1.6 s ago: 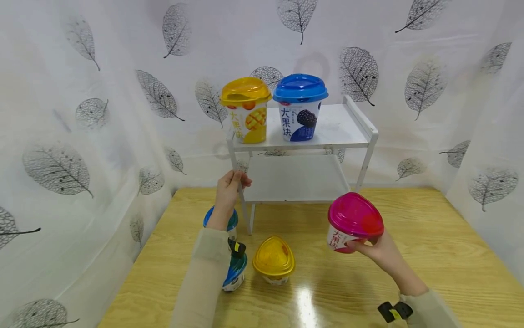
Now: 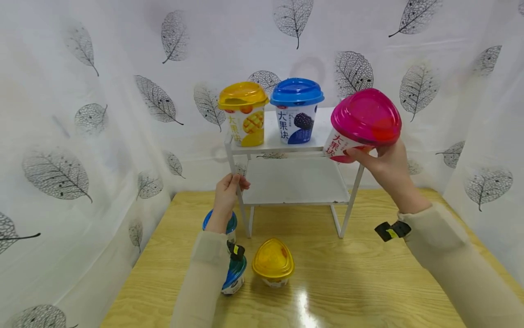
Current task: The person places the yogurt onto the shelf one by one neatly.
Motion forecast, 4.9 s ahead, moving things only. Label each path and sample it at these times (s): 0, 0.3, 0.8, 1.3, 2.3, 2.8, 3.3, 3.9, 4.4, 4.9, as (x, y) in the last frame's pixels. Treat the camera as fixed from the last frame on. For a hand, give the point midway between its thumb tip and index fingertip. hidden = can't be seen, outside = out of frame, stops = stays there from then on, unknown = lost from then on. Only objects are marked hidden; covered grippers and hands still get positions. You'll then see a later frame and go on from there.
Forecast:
pink-lidded strawberry yogurt cup: (363, 125) (360, 119) (355, 115) (353, 112) (353, 109) stops
right hand: (355, 132) (358, 122) (357, 118) (357, 113) (356, 110) (366, 120) (368, 145) (358, 152) stops

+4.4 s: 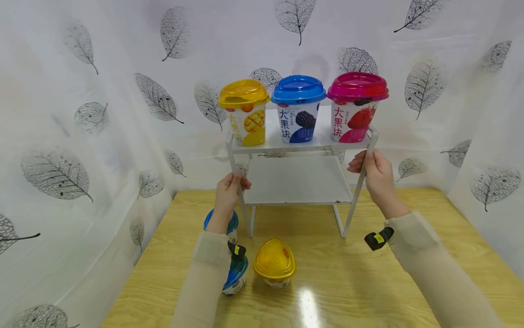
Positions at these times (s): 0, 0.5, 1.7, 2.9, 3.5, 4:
yellow-lidded mango yogurt cup: (274, 261) (274, 261) (277, 264) (283, 259) (290, 256) (297, 254)
left hand: (242, 176) (241, 178) (282, 257) (288, 258) (295, 253) (294, 252)

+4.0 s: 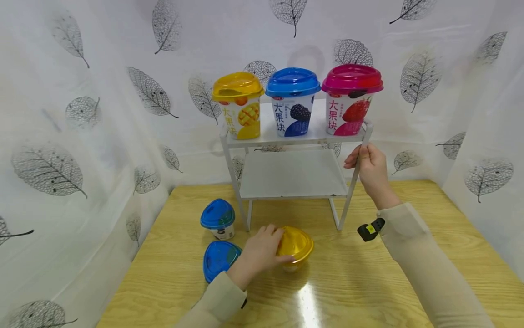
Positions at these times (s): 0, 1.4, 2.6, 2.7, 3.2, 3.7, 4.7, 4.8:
yellow-lidded mango yogurt cup: (292, 248) (293, 249) (297, 250) (297, 250) (302, 238) (307, 222) (296, 185) (296, 183)
left hand: (290, 246) (286, 252) (295, 254) (295, 253) (300, 243) (306, 225) (299, 191) (297, 189)

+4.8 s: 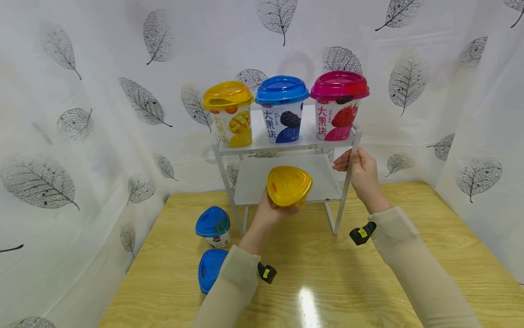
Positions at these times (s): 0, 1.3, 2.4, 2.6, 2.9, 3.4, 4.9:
yellow-lidded mango yogurt cup: (289, 188) (294, 177) (302, 176) (307, 175) (315, 174) (321, 173) (329, 171)
left hand: (290, 194) (287, 185) (295, 183) (300, 183) (308, 181) (313, 177) (318, 175)

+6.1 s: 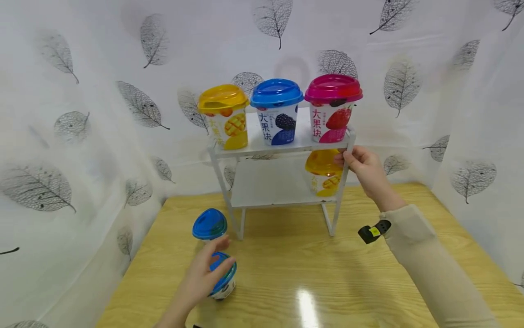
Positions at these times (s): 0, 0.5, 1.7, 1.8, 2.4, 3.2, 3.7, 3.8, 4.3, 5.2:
blue-lidded blackberry yogurt cup: (218, 276) (216, 276) (257, 256) (265, 253) (276, 250) (277, 251) (276, 252) (277, 252) (278, 254) (281, 254)
left hand: (232, 247) (205, 260) (254, 248) (262, 245) (272, 236) (281, 247) stops

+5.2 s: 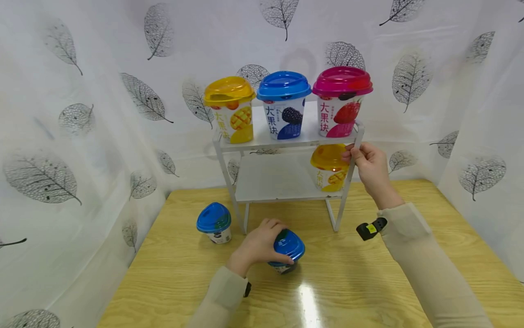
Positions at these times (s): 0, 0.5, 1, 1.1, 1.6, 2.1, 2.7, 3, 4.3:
blue-lidded blackberry yogurt cup: (286, 250) (284, 250) (284, 250) (284, 250) (285, 249) (284, 239) (286, 210) (281, 197) (282, 173)
left hand: (290, 243) (272, 248) (278, 254) (280, 253) (283, 251) (283, 239) (282, 212) (276, 199) (273, 176)

